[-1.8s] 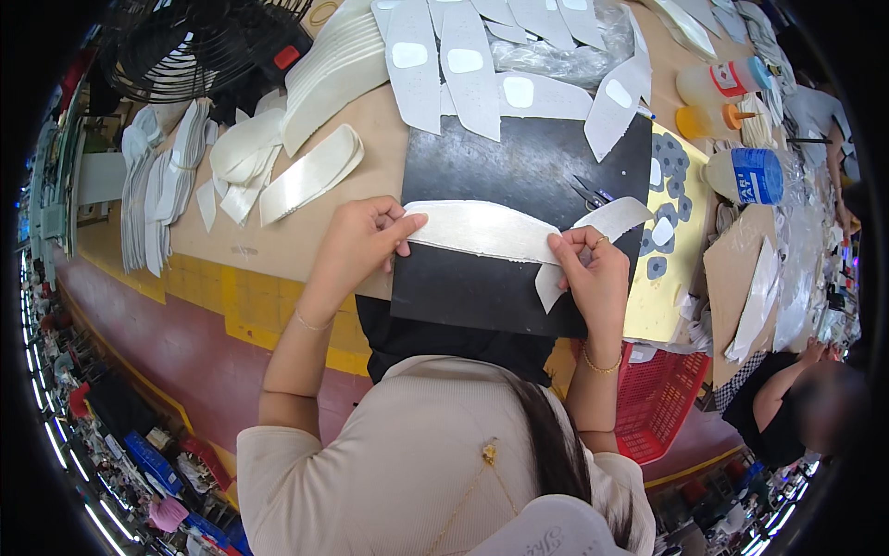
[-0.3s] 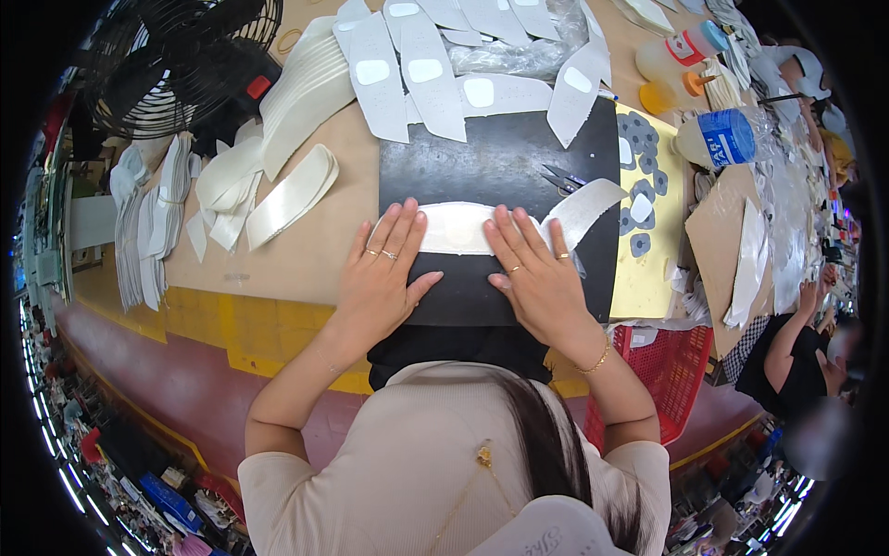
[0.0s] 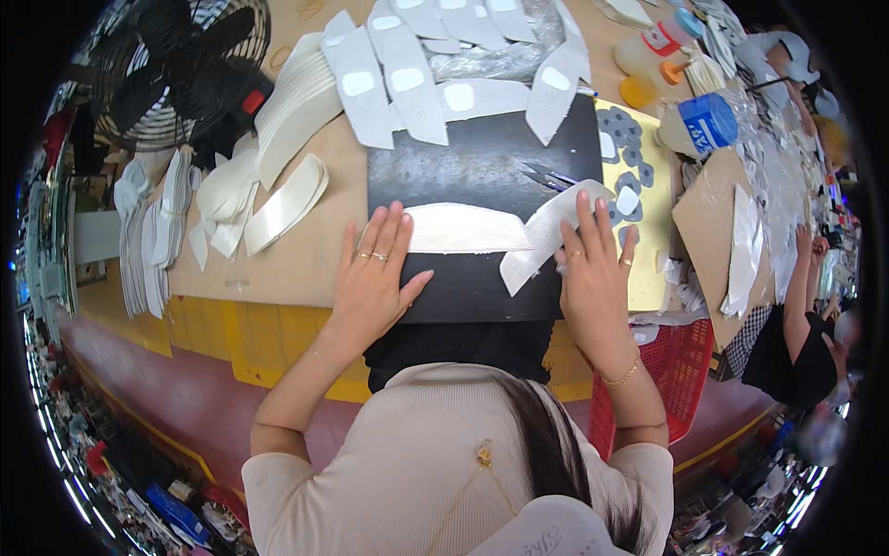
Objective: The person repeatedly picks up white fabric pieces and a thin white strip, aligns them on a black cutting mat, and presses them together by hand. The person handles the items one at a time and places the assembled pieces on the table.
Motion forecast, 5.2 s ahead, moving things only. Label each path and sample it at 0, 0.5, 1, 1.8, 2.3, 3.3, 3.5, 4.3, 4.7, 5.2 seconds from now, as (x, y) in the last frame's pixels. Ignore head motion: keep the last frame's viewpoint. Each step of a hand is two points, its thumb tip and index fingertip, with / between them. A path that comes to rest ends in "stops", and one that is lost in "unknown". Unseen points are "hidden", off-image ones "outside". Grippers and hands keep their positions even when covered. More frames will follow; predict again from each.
glossy cream strip: (464, 229) (465, 231) (770, 253) (750, 253) stops
glossy cream strip: (547, 231) (547, 231) (547, 231) (557, 234) (564, 368) (479, 272) (478, 258) (480, 255) (481, 255) (495, 252)
white fabric piece with patch: (508, 14) (508, 14) (508, 14) outside (494, 235) (480, 235) (480, 235) (480, 251) (481, 251) (495, 250)
left hand: (424, 273)/(409, 217) (458, 160)/(461, 112) (499, 64)/(496, 40) outside (409, 286)/(425, 283) (430, 277)/(434, 275) (422, 258)/(418, 268) (428, 255)/(407, 275) (378, 249)/(358, 257) (470, 305)/(468, 244)
right hand: (563, 256)/(569, 213) (502, 251)/(514, 236) (766, 301)/(766, 298) (597, 209)/(604, 204) (592, 358)/(586, 341) (550, 270)/(558, 276) (548, 258)/(555, 267) (547, 254)/(561, 262) (575, 258)/(585, 224) (558, 284)/(565, 236)

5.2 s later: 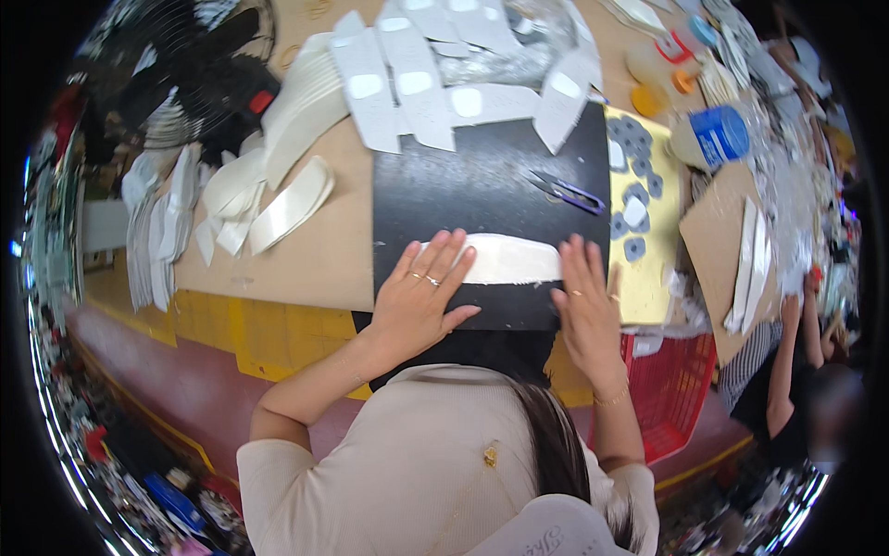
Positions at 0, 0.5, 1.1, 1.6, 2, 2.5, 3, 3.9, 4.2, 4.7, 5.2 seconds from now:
glossy cream strip: (497, 260) (490, 263) (494, 267) (778, 259) (761, 302) (761, 302) (761, 302) (761, 302) hidden hidden hidden
white fabric piece with patch: (497, 257) (490, 259) (494, 263) (778, 259) (761, 302) (761, 302) (761, 302) (761, 302) hidden hidden hidden
small stack of cream strips: (293, 204) (293, 204) (293, 204) (307, 190) (308, 193) (379, 255) (413, 277) (409, 274) (408, 264) (421, 253) (433, 242)
small cream scrap: hidden hidden hidden hidden hidden hidden hidden (437, 180) (540, 126) (267, 158) hidden
left hand: (471, 311)/(470, 251) (475, 308)/(473, 249) (466, 303)/(472, 251) (327, 196)/(301, 160) (326, 204)/(299, 176) (381, 258)/(415, 194) (436, 234)/(443, 183) (428, 226)/(437, 228) (418, 233)/(435, 220) (474, 243)/(467, 210) (466, 218)/(479, 194)
right hand: (560, 293)/(569, 245) (548, 266)/(566, 252) (541, 273)/(559, 273) (776, 312)/(779, 326) (697, 249)/(705, 240) (407, 258)/(443, 218) (470, 216)/(465, 191) (460, 202)/(465, 188) (557, 121)/(553, 123) (258, 165)/(274, 159) (503, 212)/(508, 175)

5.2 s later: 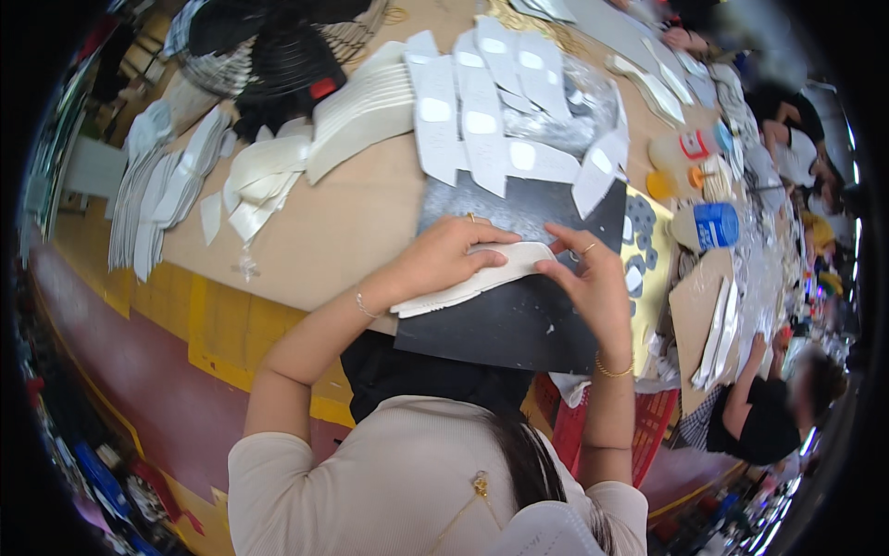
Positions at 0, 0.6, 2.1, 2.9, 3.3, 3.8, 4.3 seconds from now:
small stack of cream strips: (472, 278) (488, 244) (495, 243) stops
white fabric piece with patch: (436, 114) (434, 114) (522, 342) (509, 326) (507, 326) (505, 326) (540, 334)
glossy cream strip: hidden hidden (505, 307) (487, 328) (486, 329) (486, 326) (516, 333)
left hand: (503, 262)/(516, 242) (432, 155)/(411, 156) (484, 297)/(478, 288) (465, 310)/(439, 318) (465, 311)/(437, 318) (453, 307)/(422, 303) (461, 356)/(482, 312)
right hand: (540, 263)/(548, 232) (544, 267)/(549, 258) (595, 329)/(586, 324) (557, 341)/(559, 349) (557, 341)/(560, 350) (564, 342)/(574, 341) (478, 354)/(487, 309)

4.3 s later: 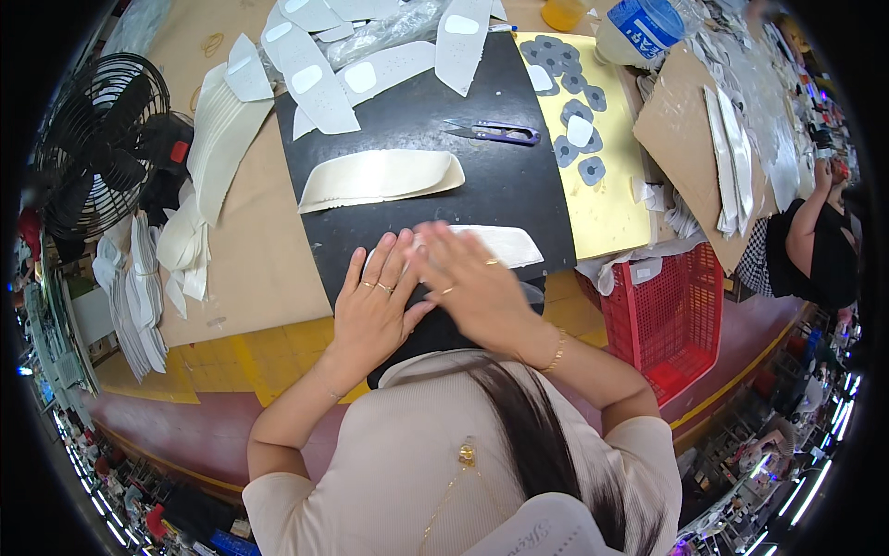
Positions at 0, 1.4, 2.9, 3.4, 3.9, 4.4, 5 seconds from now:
small stack of cream strips: (382, 178) (356, 173) stops
white fabric piece with patch: (486, 245) (723, 160) stops
glossy cream strip: (486, 247) (729, 160) hidden hidden hidden hidden hidden
white fabric piece with patch: (308, 79) (308, 79) (280, 53) (449, 239) (443, 225) (442, 241) (445, 242)
glossy cream strip: hidden hidden (420, 286) (429, 303) (430, 253) (430, 244) (434, 244)
left hand: (424, 302)/(418, 249) (289, 196)/(281, 190) (265, 43)/(261, 44) (401, 259)/(409, 235) (376, 272)/(376, 255) (384, 268)/(367, 243) (376, 277)/(345, 252)
right hand: (432, 295)/(411, 247) (763, 202)/(782, 214) (482, 271)/(477, 262) (498, 304)/(490, 291) (517, 230)/(515, 237) (517, 221)/(531, 226) (528, 223)/(536, 199)

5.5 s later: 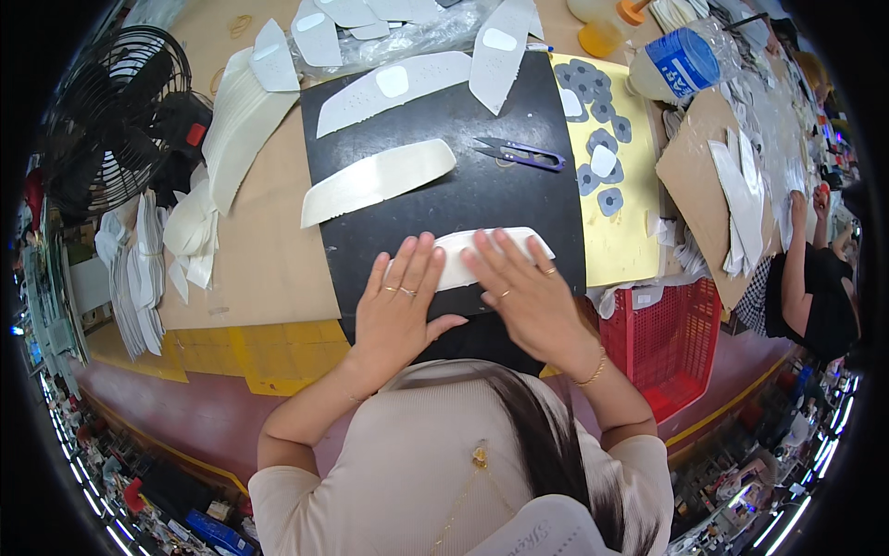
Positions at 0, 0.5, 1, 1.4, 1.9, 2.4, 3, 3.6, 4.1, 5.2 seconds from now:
white fabric piece with patch: (469, 254) (464, 255) (459, 251) (461, 255) (584, 211) (738, 203) stops
glossy cream strip: (469, 257) (464, 259) (459, 253) (461, 258) (584, 212) (738, 203) stops
glossy cream strip: hidden hidden (464, 266) (464, 329) (434, 255) (480, 254) (497, 239) (488, 244) (497, 283) (449, 256)
white fabric piece with patch: (499, 44) (499, 44) (499, 44) (499, 44) (499, 44) (499, 44) (499, 44) (501, 30) (495, 246) (447, 247)
left hand: (457, 322)/(438, 250) (435, 296)/(417, 247) (429, 290)/(426, 274) (427, 329)/(419, 336) (391, 266)/(391, 256) (426, 263)/(431, 240) (469, 241)/(444, 187) (500, 35)/(481, 20) (462, 237)/(462, 218) (389, 267)/(371, 231)
right hand: (491, 294)/(465, 251) (540, 254)/(524, 222) (509, 259)/(506, 223) (539, 253)/(547, 209) (669, 258)/(672, 246) (633, 270)/(659, 202) (545, 247)/(540, 252) (578, 218)/(538, 227) (536, 302)/(534, 291) (525, 248)/(534, 250)

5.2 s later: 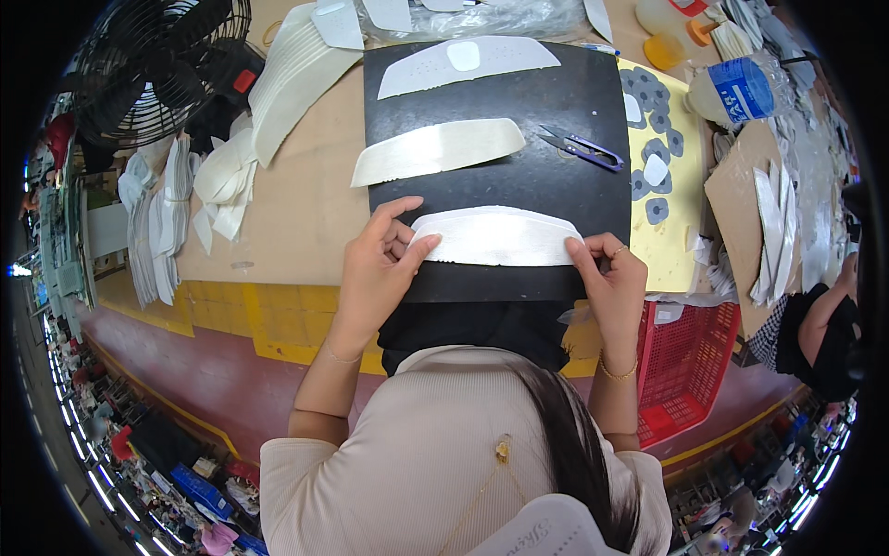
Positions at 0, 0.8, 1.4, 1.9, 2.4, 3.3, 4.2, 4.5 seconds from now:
small stack of cream strips: (438, 149) (438, 149) (438, 149) (438, 149) (438, 149) (471, 141) (531, 299) (544, 318)
glossy cream strip: (496, 239) (494, 236) (493, 238) (500, 235) (502, 234) (810, 222) (786, 229) (786, 229)
white fabric piece with patch: (496, 229) (493, 232) (493, 233) (500, 232) (502, 231) (810, 222) (786, 229) (786, 229)
white fabric piece with patch: (464, 58) (464, 58) (464, 58) (464, 58) (464, 58) (464, 58) (461, 63) (435, 111)
left hand: (435, 241)/(420, 203) (431, 238)/(415, 188) (389, 238)/(366, 206) (464, 278)/(467, 221) (479, 282)/(473, 224) (360, 165)/(364, 151) (513, 129)/(493, 69) (482, 190)/(454, 129)
right hand: (572, 243)/(579, 246) (570, 239)/(580, 250) (603, 233)/(610, 215) (503, 271)/(487, 217) (629, 249)/(639, 225) (821, 311)/(811, 324) (592, 300)/(585, 276) (595, 313)/(585, 298)

